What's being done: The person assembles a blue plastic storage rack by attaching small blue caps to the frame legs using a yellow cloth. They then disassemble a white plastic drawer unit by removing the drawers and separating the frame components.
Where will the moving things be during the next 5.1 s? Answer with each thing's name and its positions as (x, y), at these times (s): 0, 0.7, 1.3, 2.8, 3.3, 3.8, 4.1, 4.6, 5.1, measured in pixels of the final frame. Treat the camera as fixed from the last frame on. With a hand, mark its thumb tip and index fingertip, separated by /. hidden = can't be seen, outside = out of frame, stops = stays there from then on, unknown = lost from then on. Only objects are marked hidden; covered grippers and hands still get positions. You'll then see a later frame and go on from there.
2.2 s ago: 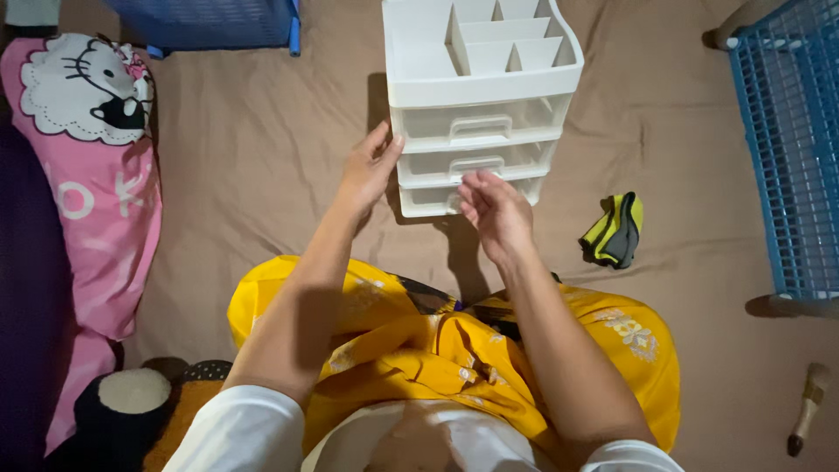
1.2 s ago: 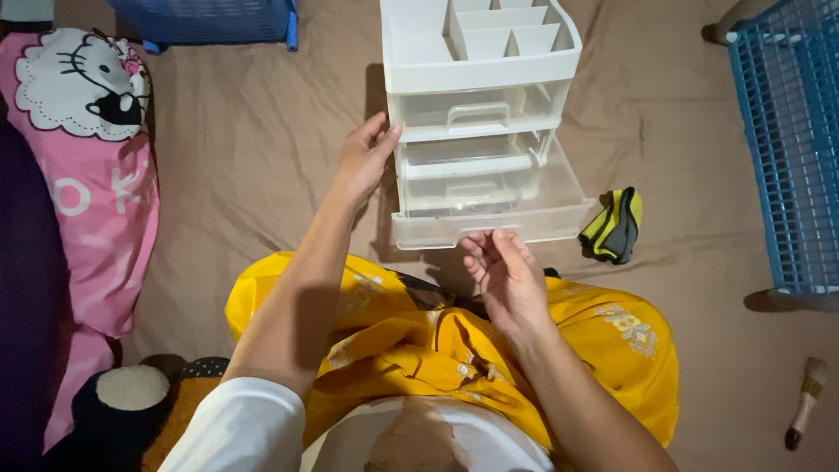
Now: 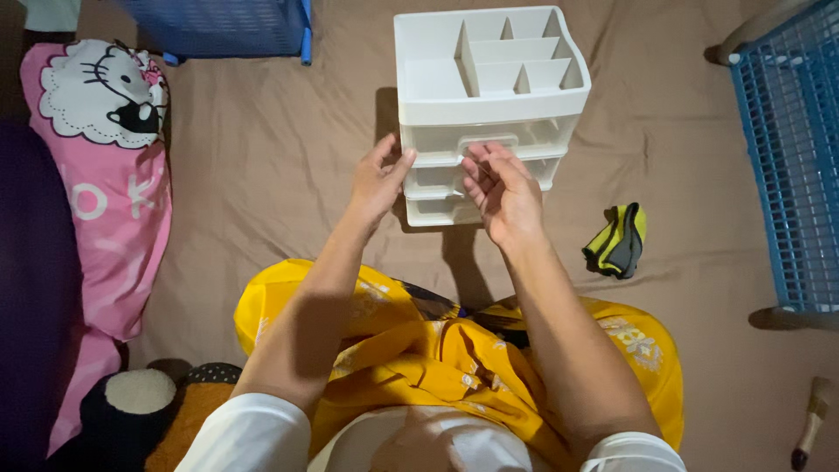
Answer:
white plastic drawer unit frame: (485, 121) (486, 129) (481, 112) (467, 129) (464, 128) (468, 131) (465, 129) stops
clear plastic drawer: (465, 210) (465, 210) (465, 210) (477, 172) (466, 174) (465, 173) (464, 171) (468, 169) (485, 144)
clear plastic drawer: (480, 178) (480, 178) hidden (472, 129) (464, 126) stops
clear plastic drawer: (488, 139) (491, 157) (503, 148) (466, 87) stops
left hand: (413, 151)/(395, 133) (418, 100)/(420, 112) (400, 70)/(396, 67) (400, 139)/(383, 122) (416, 193)/(386, 155) (412, 196)/(390, 162) (406, 194)/(387, 161) (408, 179)/(390, 152) (396, 150)/(391, 132)
right hand: (498, 156)/(490, 145) (503, 157)/(490, 162) (514, 176)/(502, 178) (533, 167)/(543, 163) (483, 184)/(500, 162) (490, 179)/(506, 164) (491, 178)/(514, 159) (500, 175)/(539, 146) (525, 144)/(576, 104)

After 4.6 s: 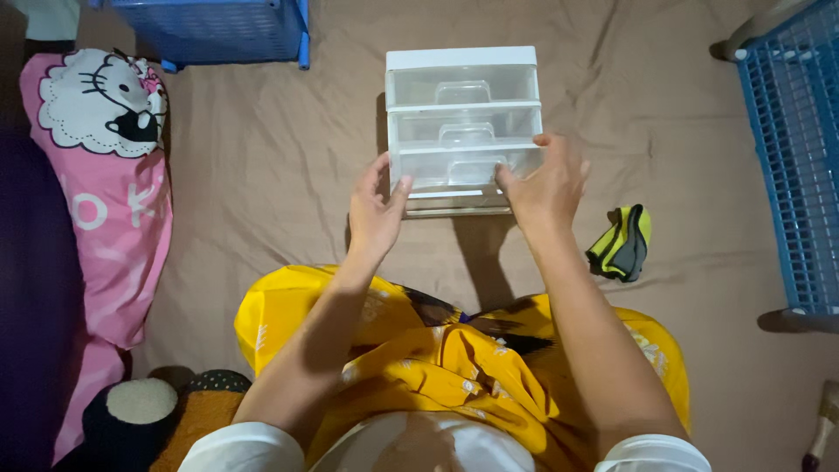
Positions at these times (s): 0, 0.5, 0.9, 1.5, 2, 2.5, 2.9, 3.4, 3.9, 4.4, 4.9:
white plastic drawer unit frame: (464, 130) (461, 124) (461, 124) (461, 124) (461, 124) (461, 124) (461, 124) (461, 124) (461, 124) (461, 124) (455, 113)
clear plastic drawer: (468, 167) (482, 140) (520, 110) (520, 149) (658, 115) (698, 157) (676, 157) (667, 152) (668, 159) stops
yellow and grey cloth: (621, 244) (621, 244) (621, 244) (621, 244) (621, 244) (621, 244) (633, 236) (661, 260) stops
left hand: (409, 178)/(391, 151) (395, 149)/(391, 131) (418, 165)/(403, 136) (425, 196)/(422, 177) (475, 204)/(473, 175) (545, 252)/(551, 237) (621, 262)/(626, 231) (666, 299)/(670, 289) (556, 240)/(557, 237) (494, 210)/(495, 195) (463, 184)/(457, 180)
right hand: (501, 172)/(540, 143) (525, 140)/(575, 100) (560, 147)/(653, 94) (571, 205)/(583, 172) (685, 191)/(696, 172) (710, 212)/(714, 207) (699, 210)/(714, 212) (699, 207)/(706, 209) (744, 219)/(745, 218) (643, 318)/(623, 312) (560, 301)/(545, 292)

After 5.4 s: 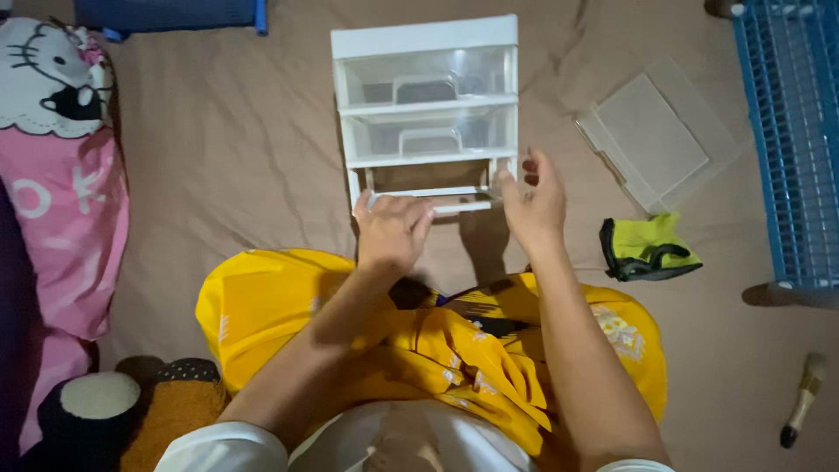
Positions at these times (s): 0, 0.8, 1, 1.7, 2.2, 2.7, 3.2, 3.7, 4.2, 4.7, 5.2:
white plastic drawer unit frame: (429, 115) (450, 118) (446, 125) (447, 123) (442, 120) (441, 116) (408, 92) (408, 91) (394, 79) (356, 74) (375, 66)
clear plastic drawer: (429, 134) (446, 153) (446, 150) (446, 154) (444, 145) (453, 125) (447, 155) (456, 178) (468, 165) (591, 169) (673, 140)
clear plastic drawer: (426, 79) (449, 96) (447, 96) (446, 101) (442, 89) (439, 74) (408, 68) (411, 85) (390, 54) (327, 36) (344, 26)
left hand: (430, 214)/(430, 206) (380, 191)/(368, 147) (375, 190)/(370, 155) (377, 196)/(369, 160) (374, 190)/(376, 176) (373, 182)/(374, 163) (358, 188)/(346, 140) (358, 185)/(345, 148) (352, 173)/(338, 129) (328, 147)/(325, 128) (374, 179)/(349, 159)
right hand: (505, 167)/(530, 143) (512, 198)/(516, 175) (510, 196)/(513, 174) (461, 173)/(463, 159) (458, 175)/(454, 151) (481, 168)/(470, 127) (487, 186)/(471, 179) (490, 198)/(478, 215) (530, 203)/(515, 215) (629, 207)/(602, 224) (724, 170)/(722, 177)

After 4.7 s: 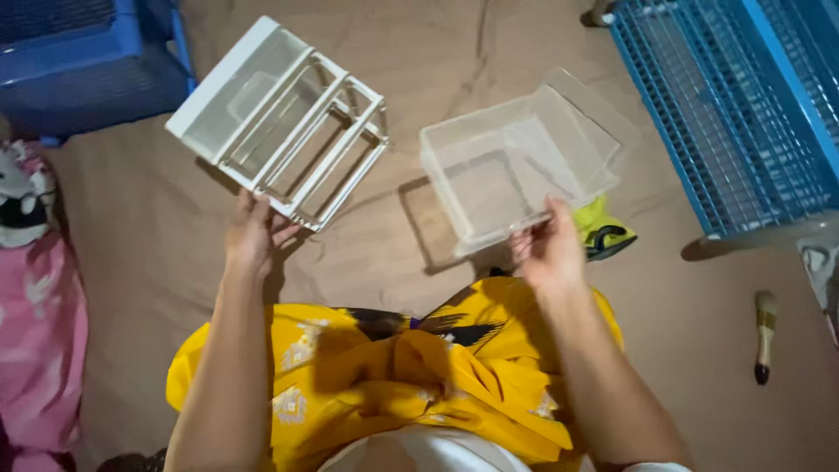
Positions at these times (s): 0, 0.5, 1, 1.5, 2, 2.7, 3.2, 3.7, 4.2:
white plastic drawer unit frame: (282, 126) (298, 115) (311, 117) (311, 117) (311, 117) (311, 117) (285, 131) (327, 159) (345, 157)
clear plastic drawer: (518, 168) (589, 128) (581, 118) (582, 122) (590, 124) stops
clear plastic drawer: (246, 97) (261, 86) (270, 88) (270, 88) (270, 88) (270, 88) (257, 108) (319, 138) (345, 152)
left hand: (265, 197)/(260, 180) (318, 217)/(290, 204) (459, 201)/(456, 188) (567, 167)/(567, 131) (565, 175)/(572, 143) (411, 145)/(399, 113) (341, 201)/(336, 195) (361, 256)/(350, 230) (280, 205)/(255, 165)
right hand: (549, 195)/(531, 215) (633, 145)/(634, 151) (629, 130)/(627, 136) (628, 135)/(627, 144) (618, 156)/(616, 167) (638, 150)/(661, 143) (484, 158)/(487, 144) (408, 174)/(405, 162) (434, 186)/(431, 167)

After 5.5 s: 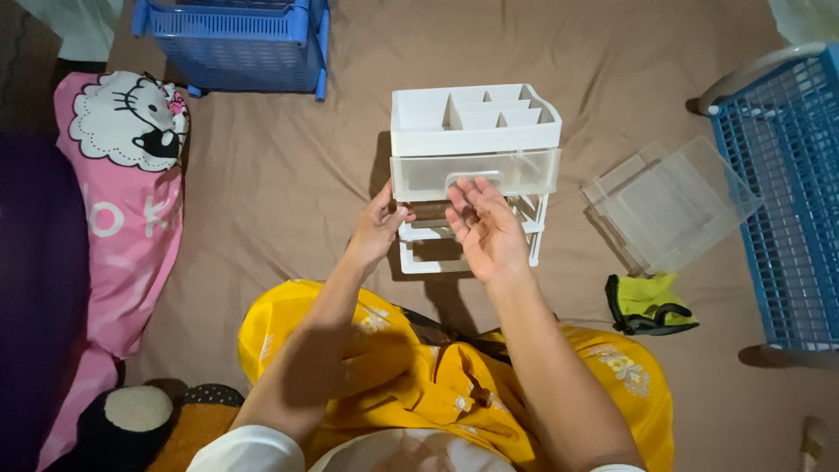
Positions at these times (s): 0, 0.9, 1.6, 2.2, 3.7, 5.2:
white plastic drawer unit frame: (472, 178) (462, 172) (413, 150) (444, 155) (421, 169) (462, 186)
clear plastic drawer: (475, 173) (488, 181) (551, 215) (742, 192) (713, 203) (713, 203)
left hand: (405, 209)/(400, 174) (398, 187)/(403, 168) (362, 170)/(349, 161) (550, 229)/(558, 202) (464, 229)/(455, 219) (431, 232)/(430, 224)
right hand: (481, 198)/(477, 178) (510, 214)/(500, 194) (584, 261)/(582, 262) (697, 211)/(678, 222) (580, 226)/(571, 228) (488, 252)/(493, 228)

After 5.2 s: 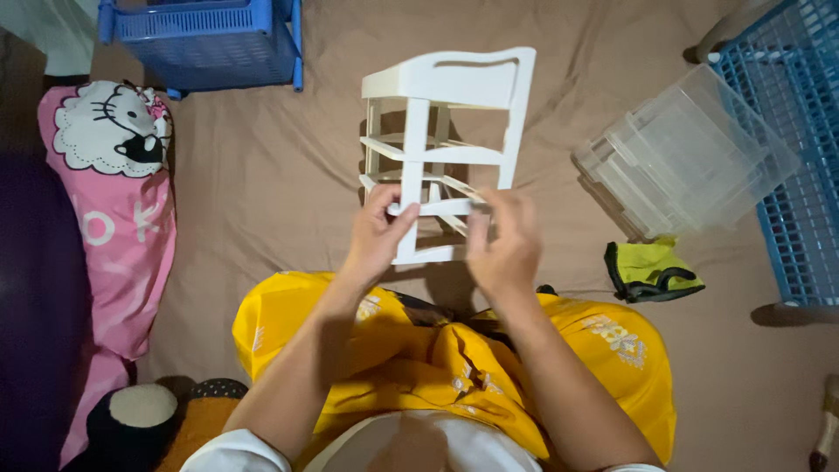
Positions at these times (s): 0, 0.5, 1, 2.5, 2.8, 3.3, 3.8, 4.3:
white plastic drawer unit frame: (443, 155) (464, 167) (465, 165) (459, 172) (463, 182) (472, 174) (475, 178) (462, 159)
left hand: (417, 206)/(416, 198) (420, 213)/(427, 205) (415, 213)/(423, 204) (394, 217)/(397, 207) (394, 221)/(396, 210) (399, 215)/(402, 200) (402, 216)/(403, 201) (407, 209)/(375, 178)
right hand: (476, 222)/(479, 197) (517, 210)/(508, 203) (512, 222)/(509, 211) (531, 214)/(526, 206) (532, 221)/(524, 213) (525, 218)/(527, 202) (528, 221)/(527, 207) (493, 219)/(494, 194)

